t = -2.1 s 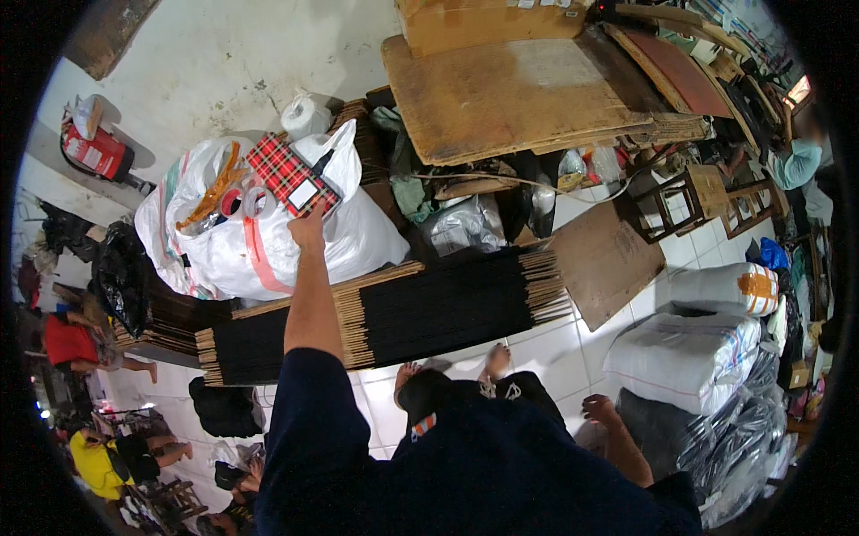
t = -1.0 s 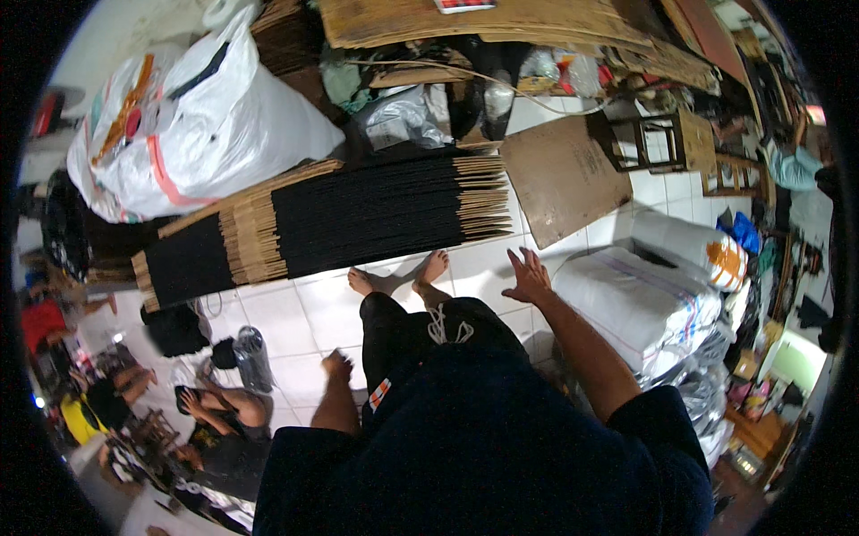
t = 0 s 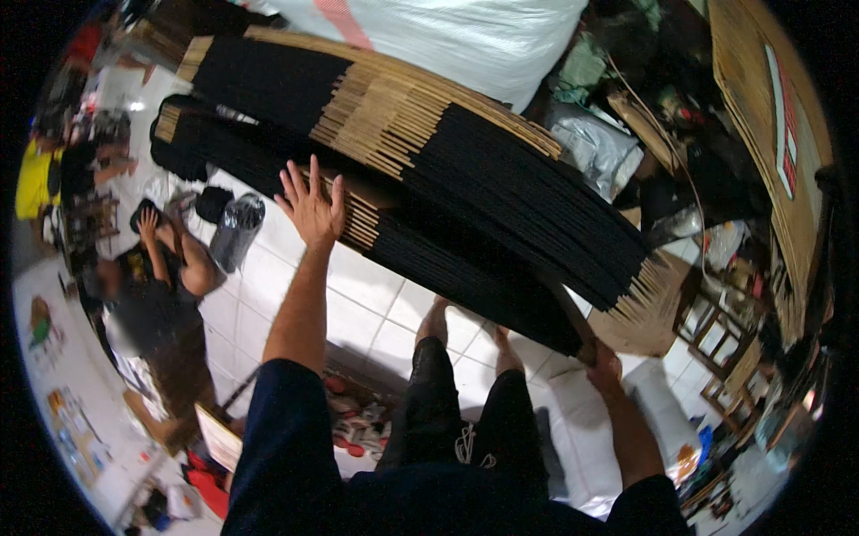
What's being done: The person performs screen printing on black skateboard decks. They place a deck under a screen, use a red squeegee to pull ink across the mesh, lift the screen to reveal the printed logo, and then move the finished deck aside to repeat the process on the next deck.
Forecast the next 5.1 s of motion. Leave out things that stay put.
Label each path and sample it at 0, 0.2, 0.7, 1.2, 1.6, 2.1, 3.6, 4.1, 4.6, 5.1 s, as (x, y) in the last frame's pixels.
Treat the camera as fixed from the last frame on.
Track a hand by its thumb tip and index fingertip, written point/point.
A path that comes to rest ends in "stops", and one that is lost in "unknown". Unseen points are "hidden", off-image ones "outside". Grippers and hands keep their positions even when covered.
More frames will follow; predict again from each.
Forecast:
stack of black fabric boards with brown back: (463, 284) (457, 267) (498, 285) (497, 306) (455, 335) (339, 354) (290, 366) stops
stack of black fabric boards with logo: (242, 154) (238, 156) (253, 145) (285, 143) (285, 143) (285, 143) (285, 143) (285, 143) (277, 138) (273, 152)
left hand: (339, 178)/(313, 155) (335, 176)/(307, 153) (322, 153)/(299, 132) (510, 306)/(451, 322) (435, 344)/(404, 350) (299, 368)/(289, 371) (421, 434)/(426, 427) (395, 411)/(398, 406) (334, 268)/(355, 264) (362, 213)/(382, 186)
right hand: (589, 363)/(593, 337) (588, 360)/(594, 335) (619, 375)/(627, 354) (599, 397)/(606, 366) (582, 413)/(582, 378) (467, 403)/(455, 375) (382, 398)/(383, 370) (382, 162)/(419, 149) (376, 200)/(405, 177) (306, 203)/(304, 148)

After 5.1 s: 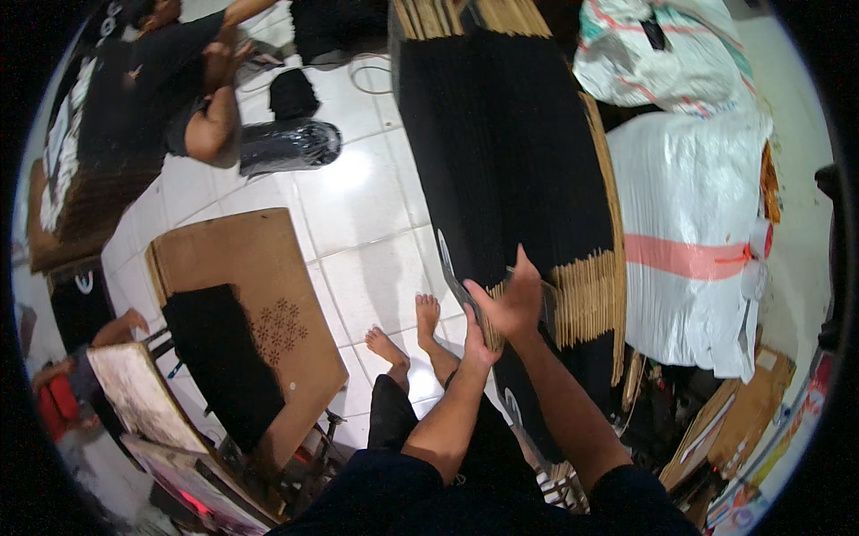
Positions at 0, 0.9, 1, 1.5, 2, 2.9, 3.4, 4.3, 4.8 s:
stack of black fabric boards with logo: (450, 174) (356, 302) (345, 323) (295, 377) (259, 379) (225, 404) stops
left hand: (466, 302)/(498, 299) (382, 394)/(388, 386) (386, 412)/(394, 405) (367, 442)/(374, 431) (322, 471)/(329, 456) (331, 403)/(353, 374) (194, 429)/(190, 412) (202, 450)/(198, 433) (209, 441)/(226, 422)
right hand: (473, 287)/(520, 251) (399, 283)/(438, 257) (397, 314)/(432, 291) (314, 357)/(342, 327) (285, 382)/(300, 353) (204, 112)/(216, 103) (132, 255)/(135, 256) (152, 409)/(154, 412) (124, 387)/(128, 392)

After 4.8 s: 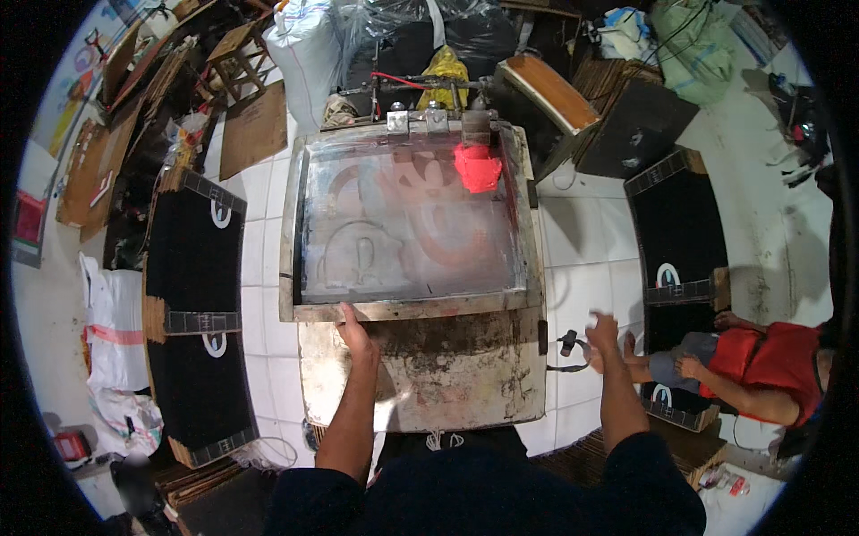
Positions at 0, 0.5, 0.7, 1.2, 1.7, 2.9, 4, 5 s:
wooden screen printing frame: (409, 221) (397, 222) (394, 223) (391, 118) (446, 35) (411, 47) (343, 67) (351, 36)
single black fabric board with logo: hidden hidden hidden hidden (320, 329) (249, 330) (407, 303) (410, 284)
left hand: (341, 301)/(343, 302) (342, 305)/(346, 306) (350, 297)/(353, 300) (283, 326)/(281, 316) (318, 397)/(318, 397) (209, 459)/(219, 474) (316, 383)/(296, 384) (361, 260)/(330, 218)
right hand: (586, 319)/(590, 307) (444, 252)/(446, 235) (419, 295)/(421, 274) (448, 57)/(472, 47) outside outside outside outside

